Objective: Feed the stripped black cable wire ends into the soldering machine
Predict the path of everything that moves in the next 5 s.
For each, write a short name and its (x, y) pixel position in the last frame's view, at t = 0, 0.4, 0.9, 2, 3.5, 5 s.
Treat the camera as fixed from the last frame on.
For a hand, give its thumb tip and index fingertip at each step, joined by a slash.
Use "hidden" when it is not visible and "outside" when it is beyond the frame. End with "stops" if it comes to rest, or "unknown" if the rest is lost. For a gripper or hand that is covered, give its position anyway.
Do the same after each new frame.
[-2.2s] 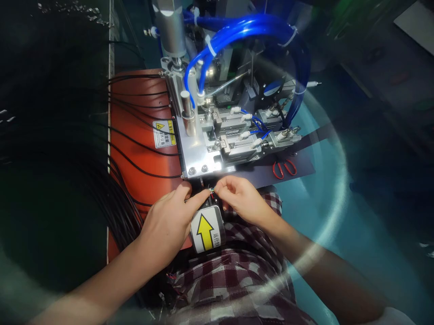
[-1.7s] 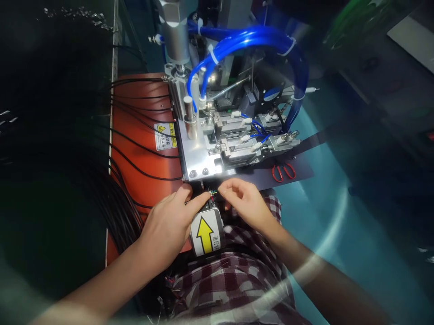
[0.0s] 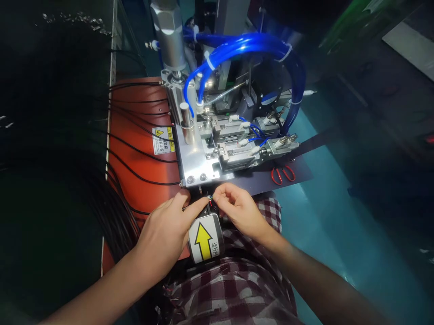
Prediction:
black cable with stripped wire ends: (209, 199) (209, 199) (208, 198) (207, 199) (207, 198) (171, 206)
left hand: (187, 214)/(205, 198) (188, 215)/(206, 199) (187, 213)/(207, 198) (187, 212)/(205, 201) (193, 216)/(204, 200) (162, 241)/(174, 213)

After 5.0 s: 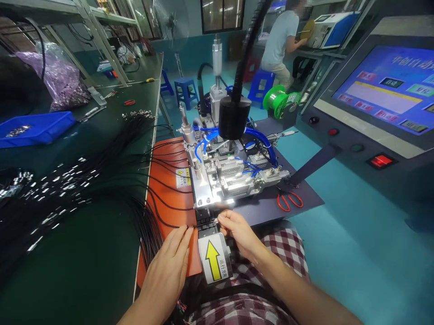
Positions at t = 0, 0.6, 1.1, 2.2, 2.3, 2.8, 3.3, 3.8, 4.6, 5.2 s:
black cable with stripped wire ends: (190, 227) (187, 222) (187, 207) stops
black cable with stripped wire ends: hidden hidden (167, 260) (219, 232) (221, 229) (219, 230) (218, 230) (217, 227) stops
left hand: (183, 254)/(192, 231) (187, 243)/(192, 224) (153, 242)/(161, 254) (220, 233)/(225, 242) (222, 231)/(224, 240) (222, 233)/(223, 242) (220, 231)/(222, 238) (220, 228)/(220, 237) (220, 230)/(213, 235) (221, 230)/(213, 235)
right hand: (216, 215)/(221, 223) (236, 216)/(235, 225) (244, 216)/(244, 226) (227, 234)/(225, 234) (233, 225)/(229, 230) (223, 221)/(227, 231) (223, 224)/(224, 231) stops

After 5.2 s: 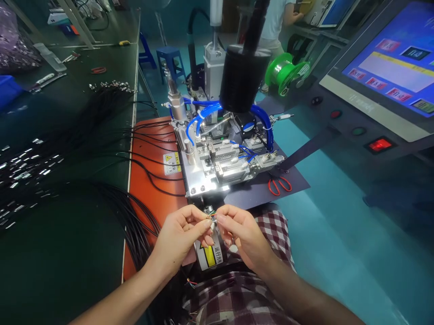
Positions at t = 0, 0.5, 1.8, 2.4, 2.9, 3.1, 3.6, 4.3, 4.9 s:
right hand: (216, 215)/(220, 224) (217, 213)/(220, 223) (221, 212)/(228, 222) (215, 217)/(220, 224) (217, 220)/(219, 222) (221, 222)/(220, 220) (221, 232)/(208, 224) (211, 219)/(214, 225) (209, 223)/(211, 229)

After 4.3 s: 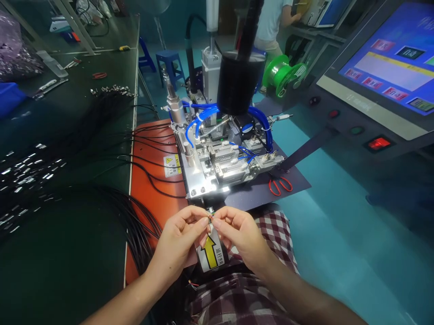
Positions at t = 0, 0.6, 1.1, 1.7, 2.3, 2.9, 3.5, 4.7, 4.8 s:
black cable with stripped wire ends: (210, 218) (210, 221) (211, 219) (216, 227) (214, 222) stops
left hand: (211, 219)/(211, 221) (211, 218)/(213, 223) (211, 217)/(211, 222) (216, 226)/(216, 231) (214, 221)/(210, 228) (213, 223)/(211, 228) (211, 221)/(209, 225) (215, 225)/(214, 226) (215, 224)/(215, 224)

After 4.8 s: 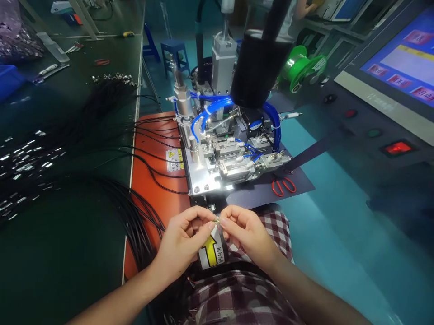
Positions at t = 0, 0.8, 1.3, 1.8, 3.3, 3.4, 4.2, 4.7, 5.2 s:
black cable with stripped wire ends: (216, 220) (211, 207) (213, 214) (216, 225) (211, 207) stops
left hand: (218, 223)/(217, 222) (203, 213)/(210, 209) (211, 219)/(214, 218) (218, 229)/(218, 236) (203, 211)/(209, 209) (203, 211)/(209, 209) (199, 215)/(212, 207) stops
right hand: (218, 217)/(223, 227) (216, 202)/(220, 209) (219, 209)/(220, 216) (224, 225)/(222, 231) (216, 203)/(220, 209) (216, 202)/(219, 209) (217, 203)/(220, 209) (217, 203)/(220, 210) (220, 205)/(221, 210)

